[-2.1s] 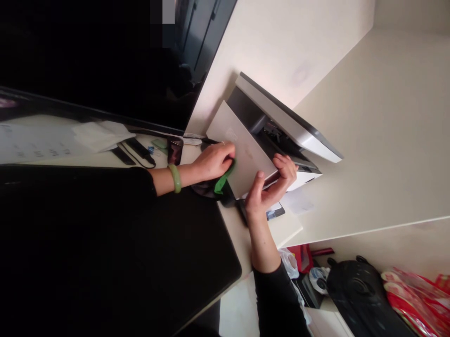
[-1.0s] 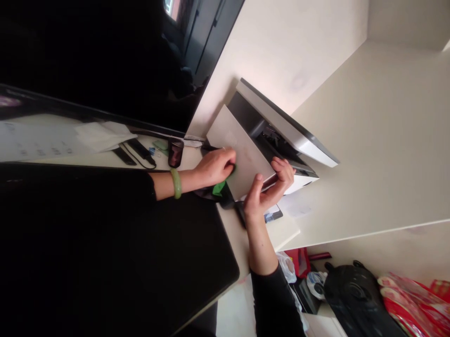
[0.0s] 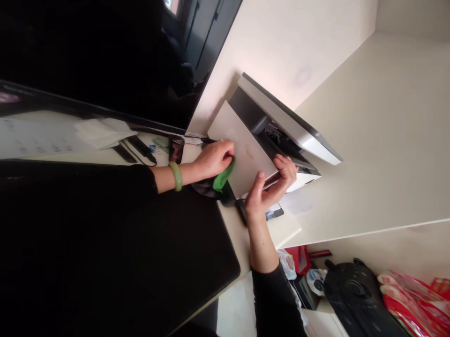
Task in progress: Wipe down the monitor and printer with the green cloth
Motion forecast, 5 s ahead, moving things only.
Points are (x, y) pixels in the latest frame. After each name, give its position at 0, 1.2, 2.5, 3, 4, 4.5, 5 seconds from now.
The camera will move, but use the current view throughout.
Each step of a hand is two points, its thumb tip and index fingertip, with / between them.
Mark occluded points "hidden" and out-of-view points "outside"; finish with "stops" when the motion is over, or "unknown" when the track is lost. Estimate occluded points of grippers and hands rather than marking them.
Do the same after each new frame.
green and black cloth: (220, 181) (221, 186) (225, 184) (219, 169) (224, 180) (221, 179) (241, 170)
left hand: (228, 159)/(231, 159) (229, 167)/(232, 160) (228, 165)/(231, 161) (223, 144)/(221, 147) (250, 228)/(239, 187) (251, 219)/(235, 183) (252, 218)/(253, 179)
right hand: (261, 175)/(273, 162) (262, 175)/(272, 162) (262, 175)/(273, 162) (262, 175)/(272, 162) (274, 186)/(278, 159) (275, 188)/(283, 158) (279, 190)/(286, 159)

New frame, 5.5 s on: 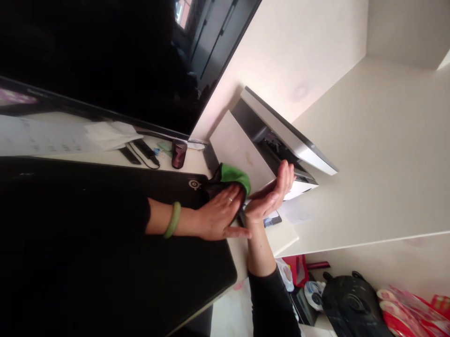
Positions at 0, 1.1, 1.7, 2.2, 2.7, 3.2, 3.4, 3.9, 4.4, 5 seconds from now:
green and black cloth: (229, 183) (222, 152) (236, 156) (235, 156) (232, 159) (235, 162) (235, 162) (233, 165) (236, 168) (232, 166)
left hand: (253, 238)/(245, 193) (243, 156)/(243, 148) (246, 137)/(244, 142) (243, 143)/(241, 139) (241, 143)/(239, 143) (244, 148)/(242, 148) stops
right hand: (274, 196)/(283, 167) (272, 196)/(282, 165) (270, 192)/(281, 163) (271, 191)/(281, 162) (271, 190)/(280, 161) stops

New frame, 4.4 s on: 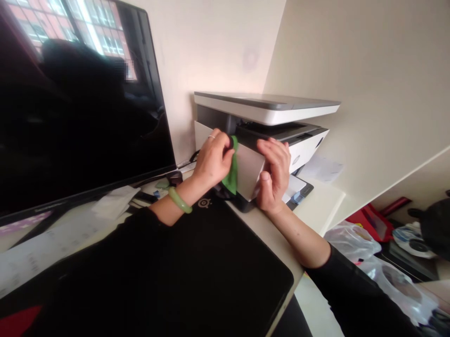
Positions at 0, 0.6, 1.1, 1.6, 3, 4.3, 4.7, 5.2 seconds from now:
green and black cloth: (230, 169) (225, 170) (229, 173) (231, 174) (232, 176) (230, 173) (235, 176) (237, 176)
left hand: (227, 149)/(226, 151) (224, 149)/(224, 151) (224, 152)/(225, 153) (226, 153)/(227, 156) (227, 155)/(230, 156) (225, 151)/(224, 154) (231, 155)/(232, 158) (232, 156)/(233, 157)

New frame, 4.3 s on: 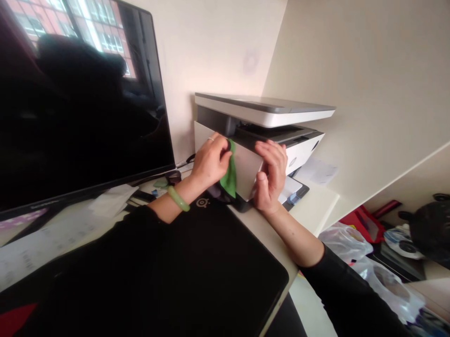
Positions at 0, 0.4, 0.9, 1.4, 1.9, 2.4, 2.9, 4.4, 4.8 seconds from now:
green and black cloth: (229, 173) (233, 176) (235, 176) (229, 175) (230, 176) (234, 179) (236, 180) (208, 160) (223, 167)
left hand: (224, 152)/(223, 155) (230, 156)/(231, 159) (231, 157)/(232, 158) (227, 155)/(228, 157) (229, 157)/(230, 158) (230, 159)/(232, 161) (232, 159)/(233, 161) (227, 161)/(225, 152) (248, 185)/(239, 151)

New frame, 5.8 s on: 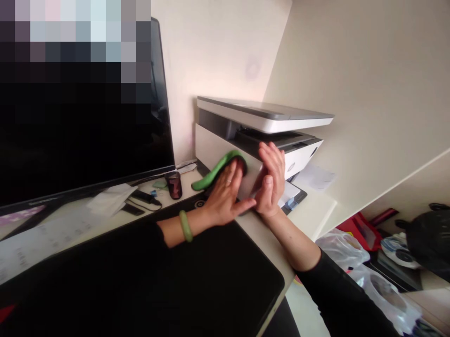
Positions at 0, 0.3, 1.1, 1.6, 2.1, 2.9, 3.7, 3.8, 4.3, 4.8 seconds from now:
green and black cloth: (221, 171) (207, 159) (199, 161) (189, 144) (187, 144) (212, 169) (231, 191) (231, 202) (222, 179) (192, 161)
left hand: (252, 202)/(241, 160) (242, 179)/(228, 147) (230, 165)/(213, 146) (208, 125)/(201, 117) (207, 131)/(200, 123) (254, 172)/(232, 146) (284, 216)/(256, 170) (283, 230)/(255, 182) (256, 184)/(236, 154) (204, 143)/(195, 137)
right hand: (269, 181)/(260, 151) (268, 181)/(262, 150) (267, 182)/(264, 150) (267, 182)/(263, 148) (267, 183)/(263, 150) (271, 183)/(266, 149) (277, 183)/(274, 148) (279, 184)/(275, 148) (278, 185)/(276, 148) (276, 187)/(272, 148)

